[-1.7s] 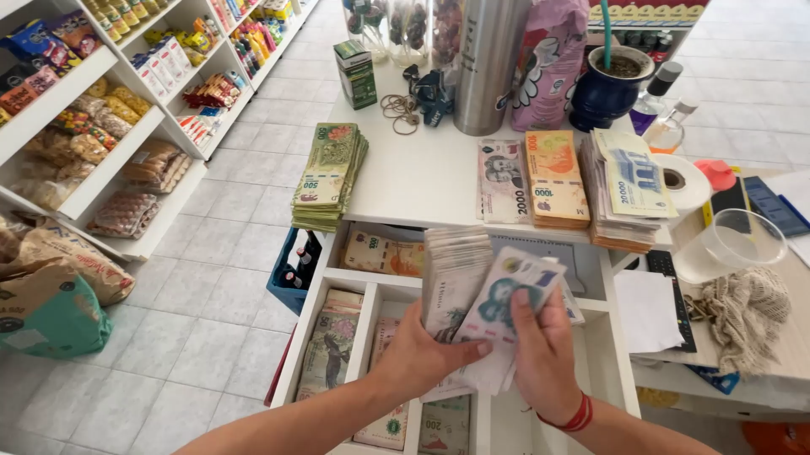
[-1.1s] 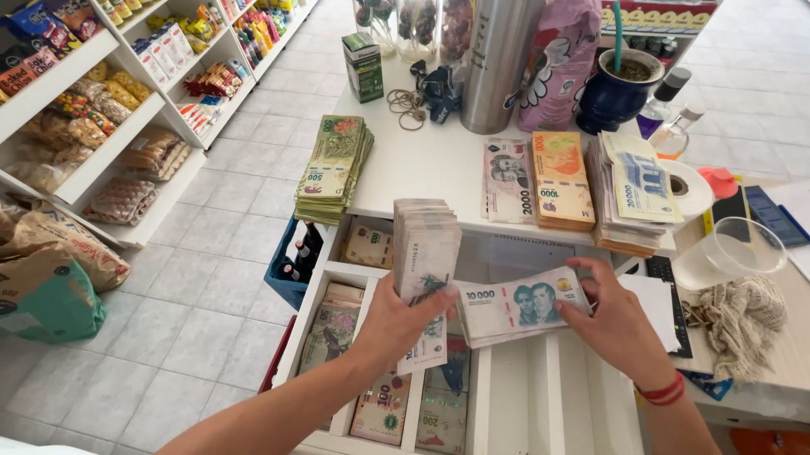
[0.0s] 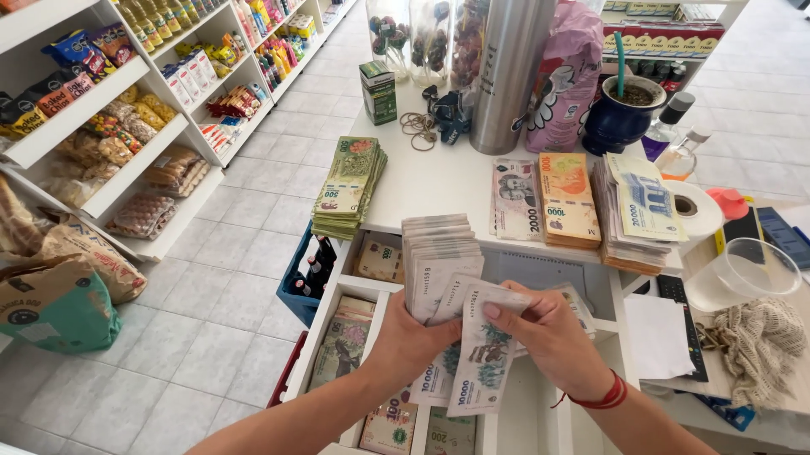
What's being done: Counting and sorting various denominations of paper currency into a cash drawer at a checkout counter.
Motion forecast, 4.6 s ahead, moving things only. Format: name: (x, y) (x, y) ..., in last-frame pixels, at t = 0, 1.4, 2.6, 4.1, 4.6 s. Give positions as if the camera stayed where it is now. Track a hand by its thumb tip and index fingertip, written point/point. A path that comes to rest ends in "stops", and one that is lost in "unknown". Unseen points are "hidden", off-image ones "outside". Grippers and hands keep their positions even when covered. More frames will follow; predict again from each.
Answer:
thick wad of 10,000-peso notes: (439, 284) (426, 288) (439, 303) (494, 310) (491, 315)
sorted stack of 10,000-peso notes: (567, 311) (567, 311) (530, 322) (538, 337) (544, 349)
left hand: (475, 318)/(465, 288) (445, 286)/(440, 281) (449, 296)/(452, 312) (502, 351)/(494, 305) (507, 385)/(493, 302)
right hand: (488, 309)/(473, 316) (548, 385)/(571, 405) (574, 303)/(592, 282) (566, 357)/(573, 307) (571, 353)/(577, 332)

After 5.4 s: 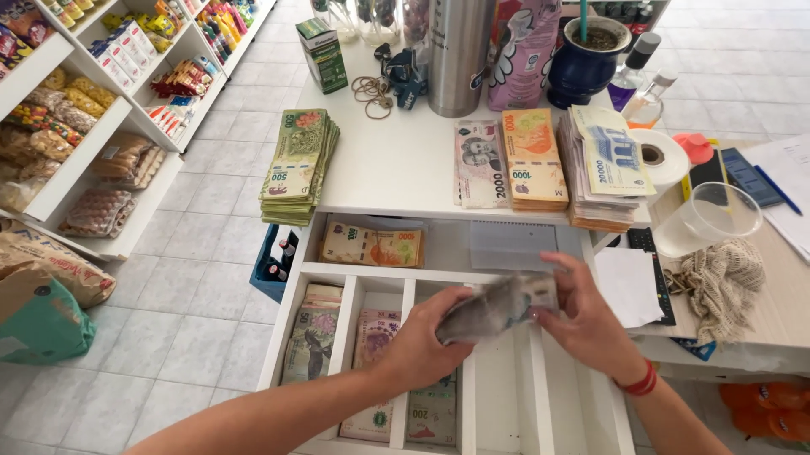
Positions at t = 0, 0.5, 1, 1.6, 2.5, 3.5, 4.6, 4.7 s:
thick wad of 10,000-peso notes: (478, 315) (422, 272) (405, 251) (404, 275) (393, 261) (379, 264) (415, 269) (427, 269)
sorted stack of 10,000-peso notes: (516, 301) (464, 294) (431, 299) hidden hidden hidden hidden hidden
left hand: (476, 339)/(483, 301) (448, 323)/(433, 291) (391, 297)/(375, 258) (441, 316)/(435, 275) (430, 295)/(419, 258) (406, 282)/(423, 257) (431, 345)/(449, 297) (433, 343)/(451, 290)
right hand: (531, 318)/(539, 258) (492, 278)/(478, 234) (475, 300)/(487, 254) (448, 300)/(434, 282) (468, 288)/(462, 273) (482, 276)/(466, 261) (457, 327)/(454, 305) (453, 325)/(444, 307)

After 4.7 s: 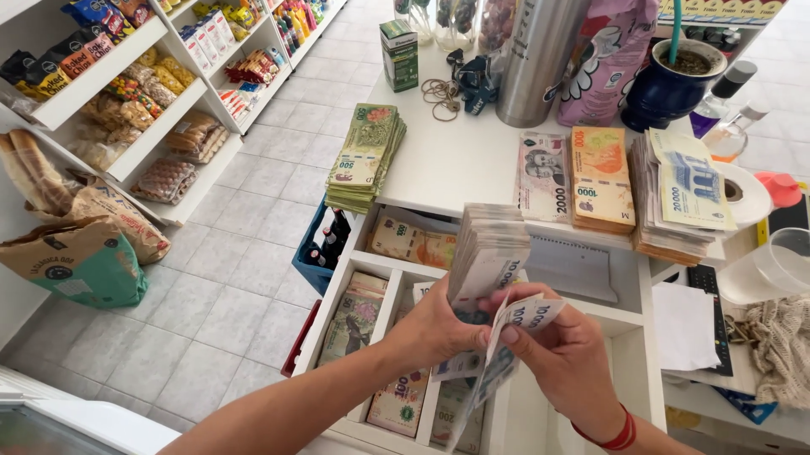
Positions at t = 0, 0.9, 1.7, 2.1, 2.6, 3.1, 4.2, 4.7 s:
thick wad of 10,000-peso notes: (487, 268) (373, 220) (463, 270) (445, 261) (453, 263) (445, 231) (463, 271) (462, 277)
sorted stack of 10,000-peso notes: hidden (454, 310) (473, 310) (510, 285) (503, 283) (486, 293) hidden hidden
left hand: (492, 338)/(504, 294) (410, 236)/(423, 229) (470, 322)/(447, 267) (448, 291)/(451, 251) (463, 295)/(459, 267) (446, 285)/(442, 256) (478, 288)/(489, 284) (492, 313)/(457, 287)
right hand: (504, 328)/(495, 310) (535, 262)/(513, 251) (479, 313)/(492, 287) (517, 296)/(524, 268) (517, 287)/(539, 242) (515, 300)/(515, 275) (541, 286)/(546, 271) (485, 386)/(475, 400)

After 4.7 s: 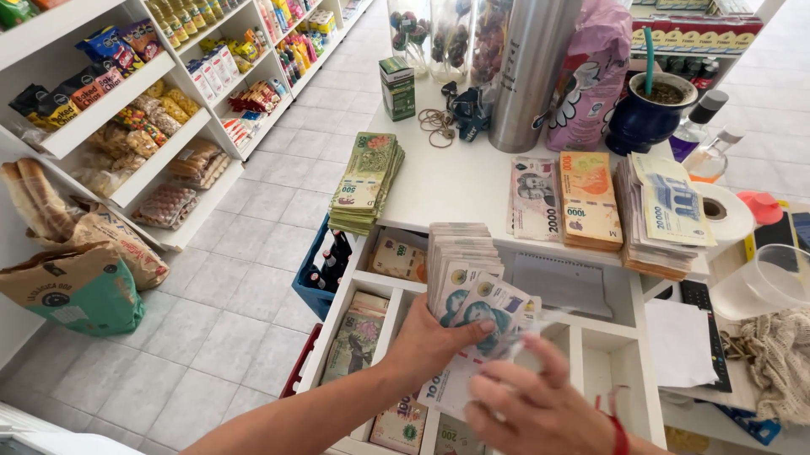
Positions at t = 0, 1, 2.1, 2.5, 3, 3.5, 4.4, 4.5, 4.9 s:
thick wad of 10,000-peso notes: (463, 293) (446, 278) (455, 286) (450, 285) (431, 282) (446, 276) (434, 248) (442, 261) (435, 249)
left hand: (493, 327)/(458, 303) (473, 297)/(468, 291) (487, 322)/(469, 295) (474, 312)/(482, 295) (439, 269)/(448, 279) (476, 318)/(467, 288) (424, 278)/(425, 267) (416, 288)/(420, 270) (454, 288)/(427, 267)
right hand: (488, 398)/(479, 412) (523, 305)/(509, 302) (512, 326)/(506, 316) (526, 314)/(523, 315) (528, 378)/(535, 355) (550, 317)/(548, 301) (531, 309)/(533, 289) (522, 316)/(539, 301) (502, 322)/(501, 285)

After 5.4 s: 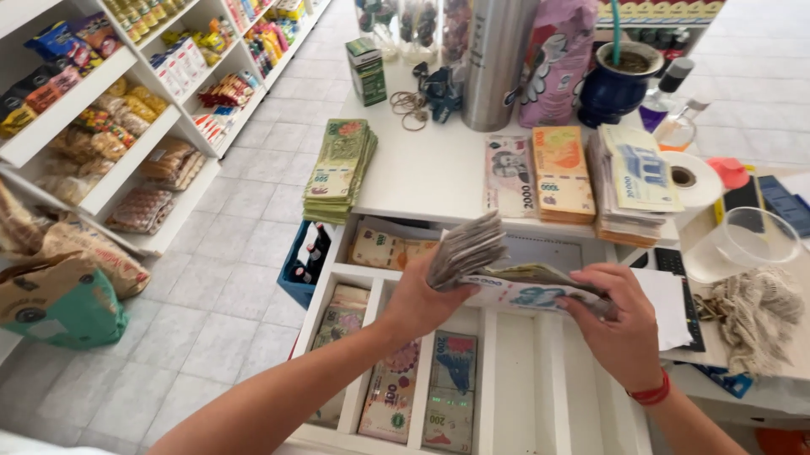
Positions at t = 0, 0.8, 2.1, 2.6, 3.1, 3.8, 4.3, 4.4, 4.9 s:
thick wad of 10,000-peso notes: (466, 250) (485, 266) (487, 271) (471, 254) (468, 252) (432, 219) (483, 231) (481, 232) (460, 217)
sorted stack of 10,000-peso notes: (532, 291) (539, 299) hidden hidden hidden (477, 298) stops
small handful of 10,000-peso notes: hidden hidden (517, 290) (526, 325) (527, 329) (578, 314) (575, 356) (554, 353) (548, 334)
left hand: (479, 287)/(476, 262) (501, 301)/(491, 265) (514, 313)/(503, 281) (507, 289)/(501, 260) (502, 286)/(493, 272) (478, 262)/(462, 233) (485, 296)/(484, 259) (488, 294)/(481, 271) (471, 271)/(456, 266)
right hand: (561, 301)/(575, 276) (568, 314)/(580, 282) (506, 300)/(504, 282) (517, 279)/(503, 288) (524, 290)/(518, 266) (606, 276)/(618, 265) (572, 311)/(538, 325) (527, 301)/(515, 307) (543, 298)/(539, 294)

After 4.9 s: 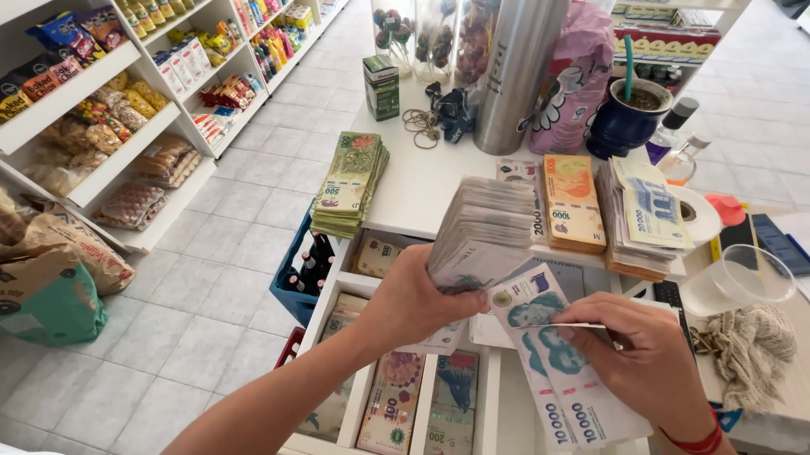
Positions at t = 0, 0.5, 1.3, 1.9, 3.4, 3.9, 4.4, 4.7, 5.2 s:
thick wad of 10,000-peso notes: (481, 243) (473, 235) (477, 246) (499, 246) (473, 235) (488, 247) (503, 257) (412, 291) (375, 299)
sorted stack of 10,000-peso notes: (487, 331) (487, 331) (487, 331) (487, 331) (487, 331) (516, 325) (538, 320) (538, 331) (536, 354)
small handful of 10,000-peso notes: (563, 367) (554, 363) (539, 337) (540, 358) (580, 300) (551, 307) hidden hidden hidden
left hand: (490, 298)/(474, 291) (502, 296)/(482, 279) (507, 297)/(494, 262) (502, 295)/(499, 263) (513, 280)/(494, 283) (509, 312)/(484, 262) (500, 298)/(476, 266) (415, 298)/(397, 297) (496, 367)/(491, 264)
right hand: (560, 330)/(555, 325) (555, 327)/(548, 319) (539, 309)/(553, 257) (535, 316)/(535, 296) (607, 279)/(623, 254) (591, 322)/(623, 279) (582, 312)/(622, 286) (574, 332)/(607, 289) (578, 347)/(595, 303)

